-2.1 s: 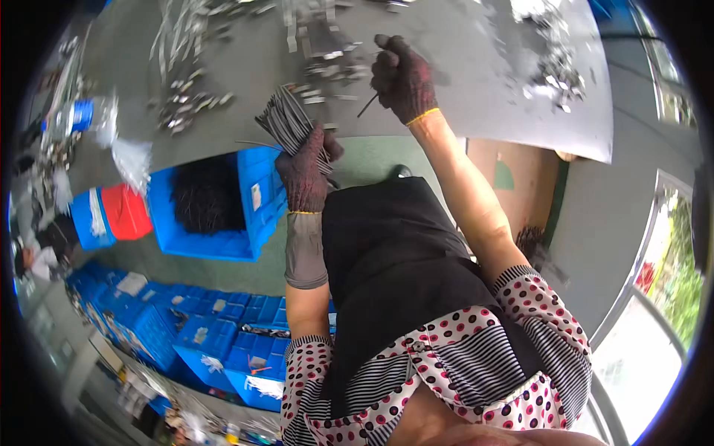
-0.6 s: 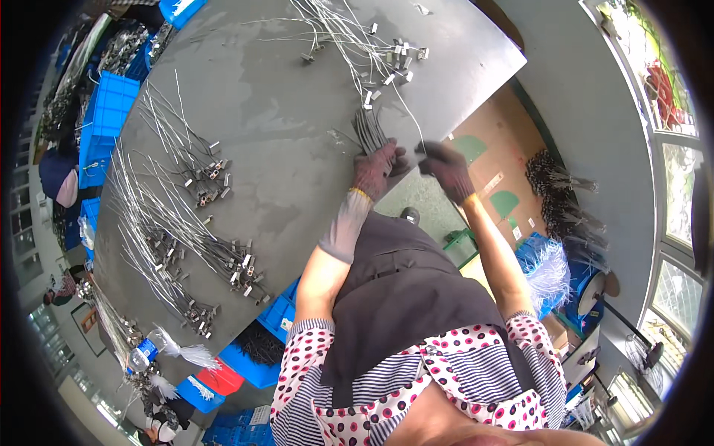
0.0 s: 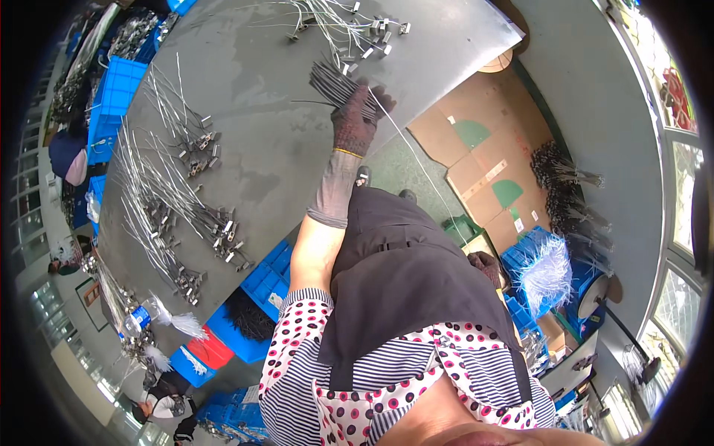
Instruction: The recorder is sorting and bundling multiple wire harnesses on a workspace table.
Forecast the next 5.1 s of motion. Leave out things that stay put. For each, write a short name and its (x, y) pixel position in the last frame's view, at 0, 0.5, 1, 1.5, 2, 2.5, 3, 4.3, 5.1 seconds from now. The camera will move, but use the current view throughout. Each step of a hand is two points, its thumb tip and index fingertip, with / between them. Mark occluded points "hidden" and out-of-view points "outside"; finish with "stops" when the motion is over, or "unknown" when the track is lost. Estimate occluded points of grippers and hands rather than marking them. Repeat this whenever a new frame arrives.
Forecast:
bundle of black sleeves: (339, 89) (313, 104) (282, 105) (268, 103) (240, 107) (263, 115) (264, 103) (253, 90) (221, 131)
white wire with metal connector: (418, 162) (404, 165) (370, 148) (274, 96) (300, 137) (296, 114) (239, 96) (212, 93) (210, 99)
left hand: (365, 90)/(367, 85) (335, 104)/(338, 100) (302, 100)/(309, 98) (285, 94)/(291, 90) (257, 101)/(262, 102) (282, 106)/(286, 106) (285, 99)/(287, 102) (261, 99)/(260, 109) (238, 128)/(245, 132)
right hand: (471, 256)/(468, 262) (477, 235)/(480, 242) (452, 204)/(458, 214) (376, 134)/(381, 138) (420, 182)/(429, 188) (315, 86)/(320, 102) (282, 80)/(288, 87) (279, 108)/(283, 102) (384, 52)/(388, 38)

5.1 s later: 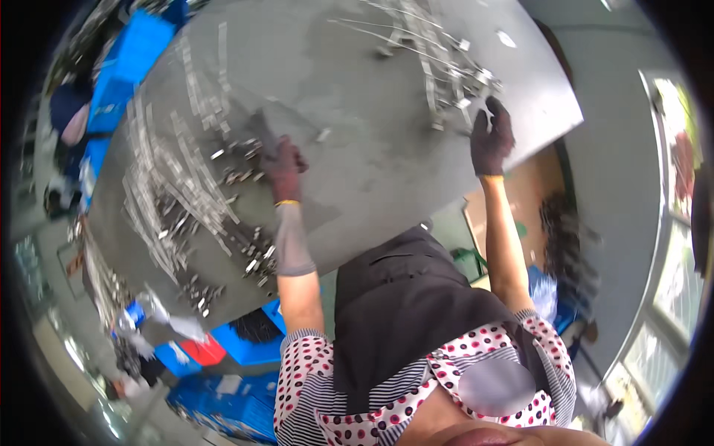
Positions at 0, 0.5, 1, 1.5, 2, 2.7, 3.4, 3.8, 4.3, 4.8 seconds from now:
bundle of black sleeves: (268, 136) (400, 148) (439, 131) (398, 119) (353, 125) (451, 174) (359, 136) (236, 117) (318, 136) (418, 153)
white wire with metal connector: hidden (447, 71) (462, 181) (457, 201) (440, 199) (421, 148) (399, 159) (378, 151) (316, 74) (316, 74)
left hand: (289, 138)/(295, 142) (418, 167)/(422, 158) (459, 150)/(459, 146) (423, 123)/(429, 124) (384, 126)/(389, 127) (460, 191)/(457, 196) (392, 147)/(397, 147) (282, 110)/(277, 103) (347, 144)/(345, 146) (436, 174)/(438, 170)
right hand: (484, 111)/(492, 98) (464, 130)/(467, 126) (475, 277)/(472, 278) (482, 293)/(479, 297) (489, 276)/(491, 282) (465, 211)/(460, 210) (443, 207)/(439, 204) (463, 225)/(459, 223) (451, 101)/(459, 97) (465, 139)/(471, 134)

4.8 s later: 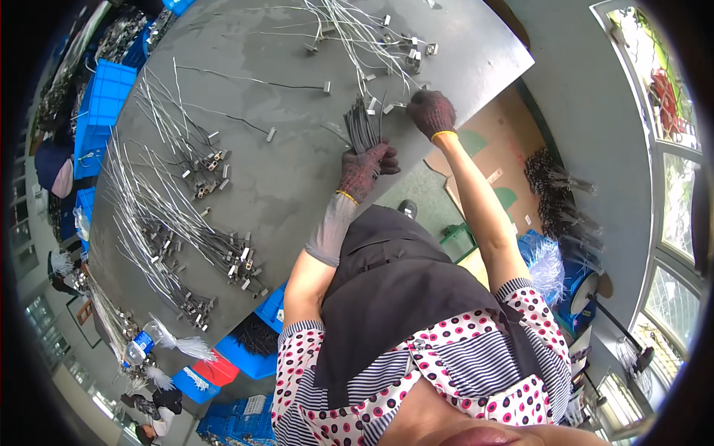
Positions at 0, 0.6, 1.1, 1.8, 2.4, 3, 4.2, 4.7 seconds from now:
bundle of black sleeves: (364, 130) (381, 111) (380, 110) (366, 125) (389, 143) (384, 136) (376, 123) (337, 128)
white wire with metal connector: (382, 54) (391, 106) (443, 191) (452, 204) (407, 163) (327, 108) (233, 108) (233, 108)
left hand: (384, 145)/(388, 142) (401, 120)/(405, 120) (402, 119)/(408, 118) (389, 128)/(392, 126) (411, 154)/(417, 155) (393, 151)/(392, 134) (398, 133)/(400, 130) (363, 125)/(366, 119)
right hand: (410, 108)/(416, 102) (434, 167)/(430, 164) (471, 275)/(474, 283) (487, 267)/(491, 274) (423, 189)/(418, 200) (400, 140)/(395, 143) (469, 263)/(466, 266) (480, 268)/(478, 273)

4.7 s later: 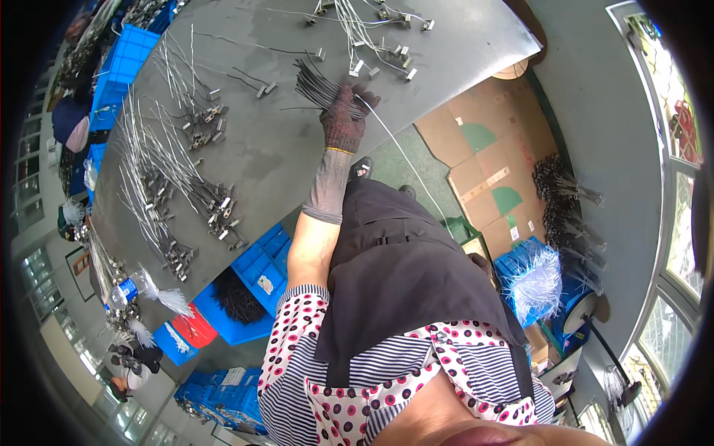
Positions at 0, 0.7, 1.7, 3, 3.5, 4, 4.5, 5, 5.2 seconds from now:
bundle of black sleeves: (321, 89) (349, 115) (272, 64) outside (326, 82) (386, 85) (358, 85) (321, 87) (314, 88)
white wire with metal connector: (404, 156) (392, 152) (228, 72) hidden hidden hidden hidden hidden hidden
white wire with metal connector: hidden hidden hidden hidden (372, 39) (413, 127) (428, 167) (412, 163) (399, 159)
left hand: (346, 87)/(351, 83) (370, 123)/(376, 121) (282, 74)/(276, 77) outside/(328, 5) (346, 91)/(348, 98) (402, 99)/(407, 102) (384, 88)/(389, 89) (349, 87)/(353, 85) (340, 90)/(344, 88)
right hand: (465, 256)/(463, 262) (456, 216)/(455, 216) (316, 54)/(312, 44) (396, 84)/(397, 72) (401, 97)/(403, 87) (440, 228)/(440, 227) (466, 271)/(463, 270) (472, 249)/(469, 250) (471, 249)/(469, 250)

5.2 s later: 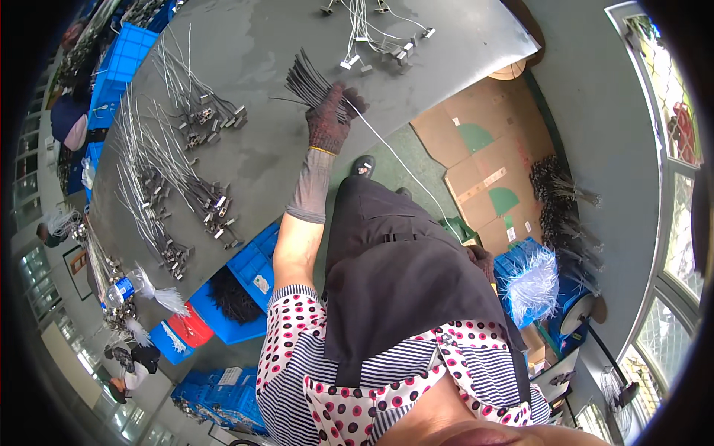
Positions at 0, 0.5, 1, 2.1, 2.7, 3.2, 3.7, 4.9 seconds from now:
bundle of black sleeves: (312, 86) (352, 101) (296, 70) (371, 88) (349, 73) (342, 88) (345, 79) (376, 79)
white wire with metal connector: (396, 158) (328, 53) (276, 54) (259, 35) stops
white wire with metal connector: hidden hidden hidden (370, 47) (395, 148) (394, 153) (304, 38) (275, 47)
left hand: (338, 88)/(342, 86) (374, 110)/(384, 108) (315, 76)/(322, 78) (388, 103)/(389, 106) (371, 80)/(377, 82) (364, 96)/(372, 96) (365, 110)/(367, 91) (398, 93)/(404, 91)
right hand: (467, 250)/(465, 251) (393, 140)/(392, 144) (384, 112)/(371, 122) (405, 105)/(406, 107) (442, 267)/(442, 271) (442, 225)/(444, 229) (355, 70)/(368, 70) (428, 194)/(425, 183)

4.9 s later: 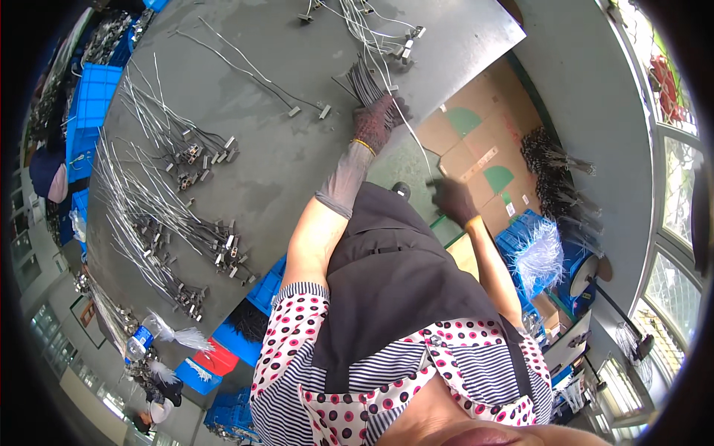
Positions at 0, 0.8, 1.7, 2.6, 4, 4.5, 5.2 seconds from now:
bundle of black sleeves: (367, 87) (345, 87) (291, 87) (331, 85) (381, 109) (341, 83) (375, 97)
white wire with metal connector: (390, 95) (419, 171) (349, 117) (260, 75) stops
white wire with metal connector: hidden hidden hidden (376, 34) (358, 90) (286, 60) (288, 62)
left hand: (393, 99)/(398, 95) (370, 95)/(373, 91) (324, 82)/(328, 86) (348, 98)/(346, 104) (397, 121)/(402, 120) (341, 98)/(328, 103) (398, 113)/(401, 110)
right hand: (436, 197)/(431, 185) (469, 260)/(464, 255) (433, 181)/(427, 190) (399, 94)/(403, 86) (442, 166)/(438, 161) (361, 73)/(376, 66) (452, 227)/(449, 228)

